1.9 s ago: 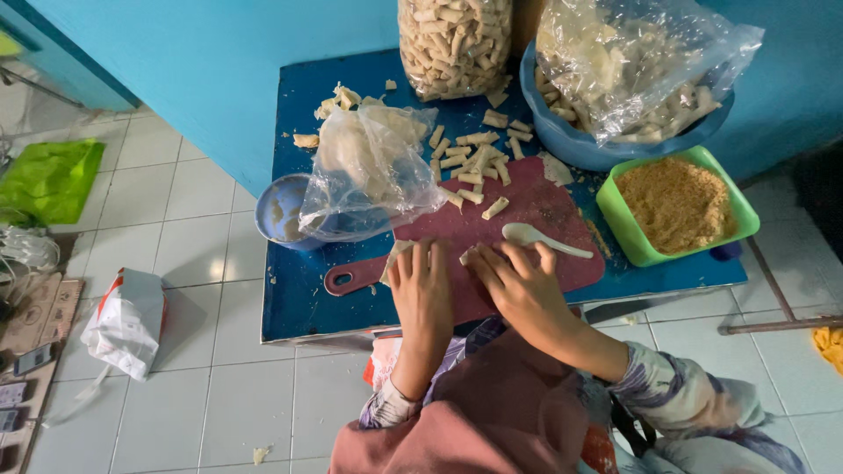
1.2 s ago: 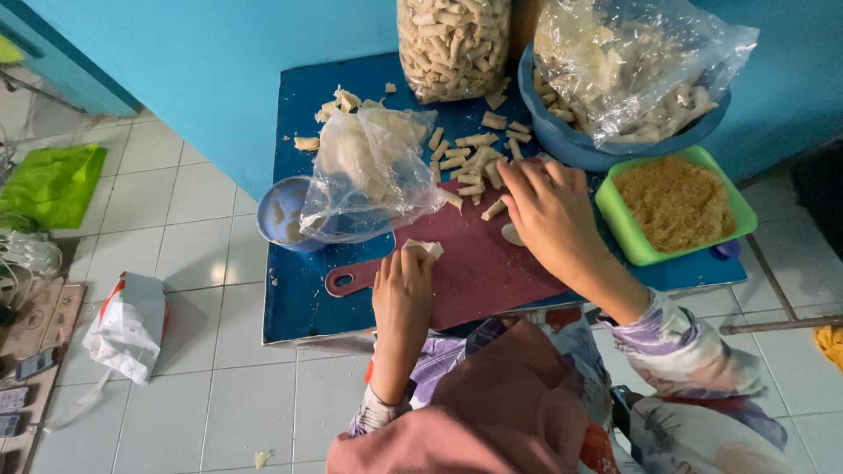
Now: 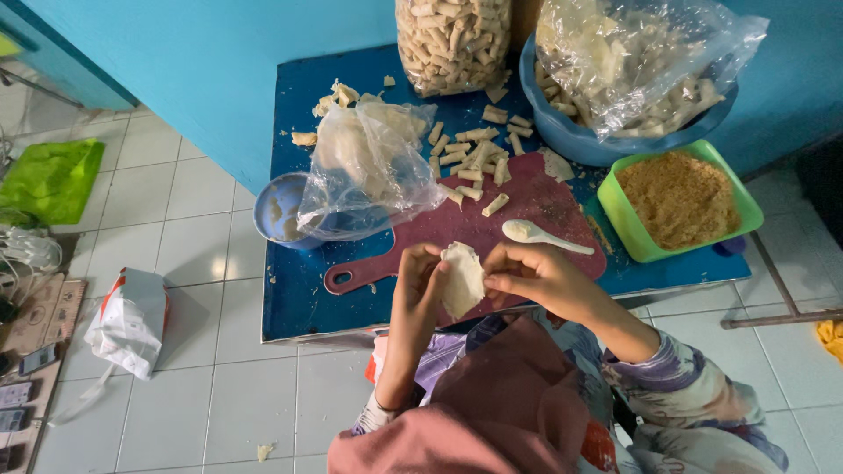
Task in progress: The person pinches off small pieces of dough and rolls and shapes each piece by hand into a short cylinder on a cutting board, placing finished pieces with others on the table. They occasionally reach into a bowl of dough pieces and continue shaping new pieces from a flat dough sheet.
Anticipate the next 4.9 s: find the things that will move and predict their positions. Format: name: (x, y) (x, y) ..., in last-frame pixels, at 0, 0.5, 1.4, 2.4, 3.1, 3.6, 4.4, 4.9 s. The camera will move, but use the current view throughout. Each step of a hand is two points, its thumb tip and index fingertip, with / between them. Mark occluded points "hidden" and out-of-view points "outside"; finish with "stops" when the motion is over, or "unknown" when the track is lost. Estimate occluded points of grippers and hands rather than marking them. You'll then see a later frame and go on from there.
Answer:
white plastic spoon: (533, 234) (533, 234) (533, 234) (533, 234) (521, 227) (502, 235) (497, 222) (526, 232)
thin dough wrapper piece: (461, 279) (475, 272) (485, 266) stops
left hand: (445, 262)/(440, 251) (455, 275)/(452, 276) (448, 280)/(444, 277) (483, 288)/(473, 280) (459, 281)/(470, 268) (460, 295)/(468, 279) stops
right hand: (492, 282)/(483, 280) (497, 269)/(490, 265) (524, 252)/(518, 252) (499, 257)/(496, 256) (544, 240)/(534, 232) (525, 251)/(516, 238) (524, 247)/(507, 233) (647, 211)/(644, 193)

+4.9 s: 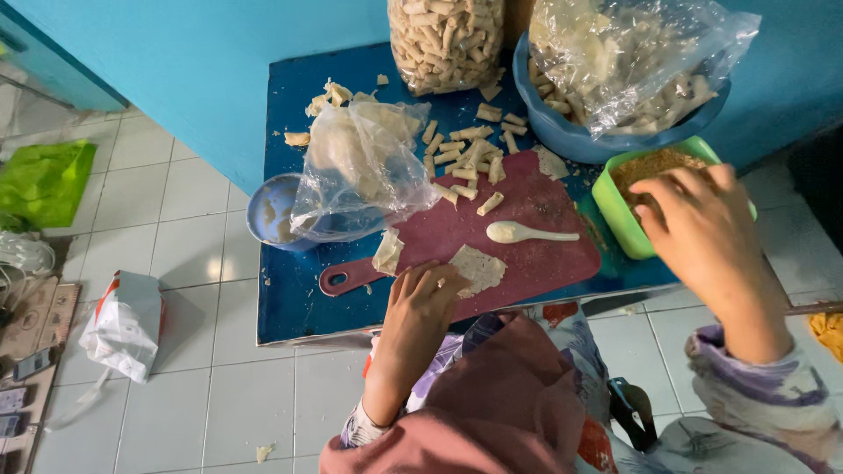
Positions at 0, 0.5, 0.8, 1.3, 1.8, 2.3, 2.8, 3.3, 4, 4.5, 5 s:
thin dough wrapper piece: (477, 270) (474, 271) (474, 271) (454, 274) (463, 273) (471, 272) (466, 269) (463, 262) (462, 259) (462, 258) (455, 255)
left hand: (454, 298)/(465, 280) (446, 285)/(432, 279) (453, 284)/(440, 278) (449, 285)/(434, 268) (449, 284)/(439, 263) (462, 283)/(458, 277) (468, 304)/(457, 283) (464, 277)/(452, 274) (459, 280)/(458, 269) (461, 269)/(455, 246) (435, 279)/(445, 252)
right hand: (641, 209)/(639, 190) (656, 211)/(658, 213) (637, 203)/(642, 209) (461, 283)/(459, 271) (475, 280)/(477, 268) (487, 273)/(493, 260) (486, 295)/(467, 277) (475, 274)/(476, 265) (475, 278)/(473, 265) (482, 273)/(470, 254) (478, 271)/(466, 247)

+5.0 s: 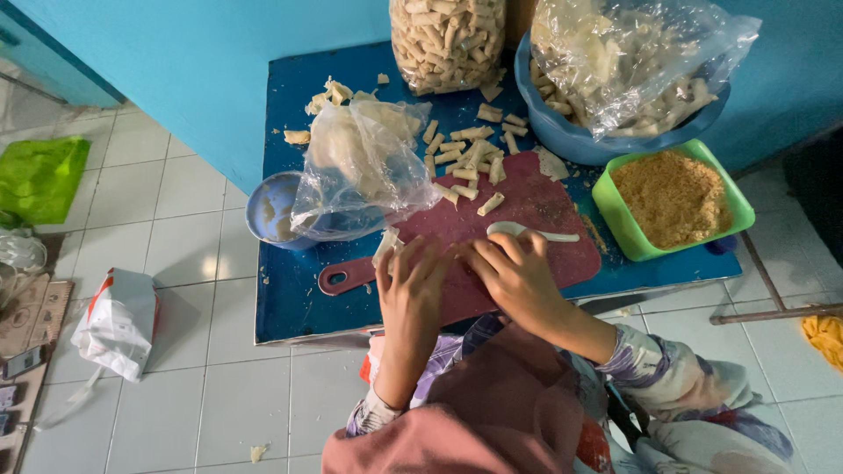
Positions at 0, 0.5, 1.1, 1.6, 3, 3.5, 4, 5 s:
thin dough wrapper piece: (456, 254) (451, 248) (462, 190) stops
torn dough wrapper scrap: (386, 245) (391, 246) (436, 247) (650, 155) hidden hidden hidden hidden
stack of dough wrappers: hidden hidden hidden hidden hidden (400, 272) (418, 269) (411, 269)
left hand: (436, 278)/(445, 251) (389, 259)/(384, 250) (416, 251)/(416, 246) (435, 263)/(437, 253) (362, 151)/(356, 131) (398, 277)/(397, 266) (393, 264)/(401, 242) (404, 281)/(375, 234)
right hand: (478, 270)/(466, 246) (474, 257)/(464, 245) (463, 250)/(442, 206) (651, 134)/(637, 126) (445, 235)/(431, 227) (428, 278)/(424, 231) (433, 272)/(434, 242) (432, 268)/(430, 261)

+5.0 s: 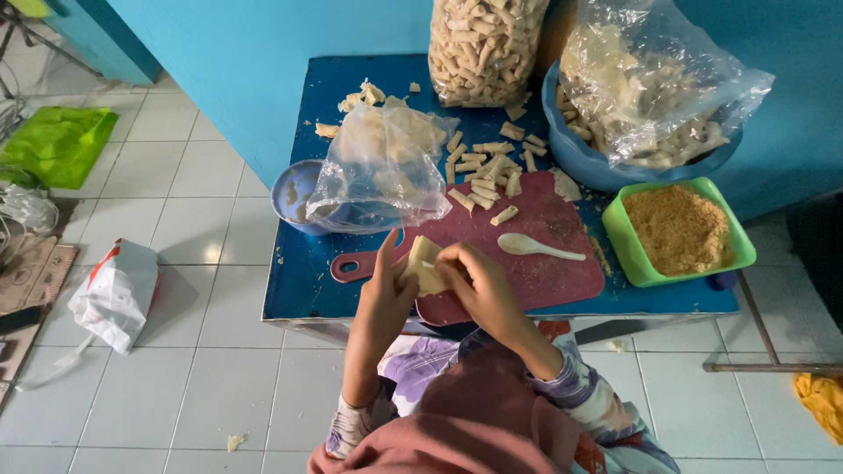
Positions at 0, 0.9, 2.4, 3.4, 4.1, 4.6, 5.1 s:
stack of dough wrappers: (424, 267) (405, 271) stops
thin dough wrapper piece: hidden (504, 268) (504, 269) (502, 274) (501, 275) (496, 277) (480, 273)
left hand: (413, 280)/(392, 232) (454, 299)/(473, 275) (480, 300)/(492, 278) (475, 297)/(482, 279) (478, 292)/(466, 285) (472, 284)/(464, 275) (485, 293)/(462, 266)
right hand: (443, 270)/(442, 263) (538, 262)/(536, 243) (550, 264)/(522, 244) (610, 253)/(623, 248) (653, 223)/(654, 224) (528, 262)/(529, 257) (501, 287)/(490, 273)

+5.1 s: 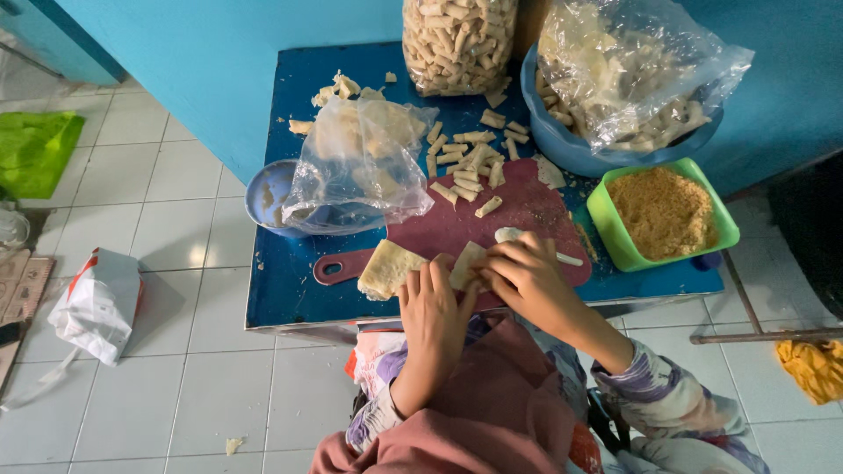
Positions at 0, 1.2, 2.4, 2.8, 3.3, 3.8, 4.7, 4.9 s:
stack of dough wrappers: (389, 270) (389, 270) (389, 270) (389, 270) (389, 270) (389, 270) (404, 262) (403, 259)
thin dough wrapper piece: (468, 266) (478, 266) (473, 258) (475, 258) (474, 260) (476, 260) (443, 215) (450, 216)
left hand: (474, 287)/(449, 261) (474, 282)/(471, 265) (470, 275)/(465, 268) (462, 285)/(468, 264) (468, 278)/(469, 268) (468, 277)/(465, 255) (425, 281)/(413, 265) (419, 274)/(415, 271)
right hand: (489, 279)/(478, 266) (491, 276)/(491, 261) (485, 273)/(482, 264) (488, 282)/(481, 267) (483, 277)/(484, 264) (497, 296)/(482, 266) (447, 243)/(441, 229) (449, 275)/(441, 265)

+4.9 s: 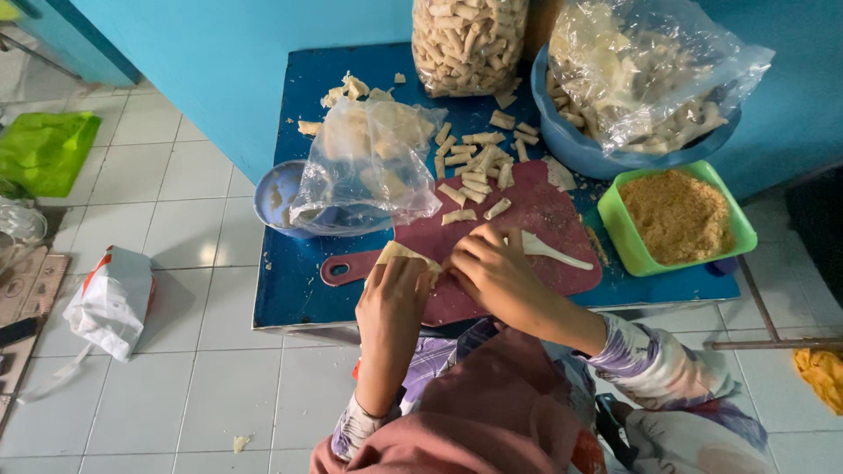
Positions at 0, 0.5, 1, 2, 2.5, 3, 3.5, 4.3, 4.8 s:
white plastic spoon: (543, 248) (543, 248) (543, 248) (543, 248) (543, 248) (530, 245) (534, 243) (485, 239) (484, 244)
thin dough wrapper piece: hidden hidden hidden (355, 263) (303, 276) (450, 251) (484, 272) (467, 272) (466, 273)
left hand: (426, 276)/(421, 273) (417, 273)/(415, 270) (439, 286)/(420, 271) (330, 257)/(331, 258) (276, 266)/(284, 268) (454, 258)/(446, 255) (472, 293)/(478, 275) (498, 322)/(512, 300) (501, 319)/(512, 300)
right hand: (456, 277)/(449, 267) (450, 282)/(443, 270) (453, 278)/(444, 266) (450, 290)/(432, 276) (450, 289)/(432, 275) (532, 248)/(519, 236) (534, 262)/(531, 242) (498, 259)/(485, 243) (500, 266)/(484, 249)

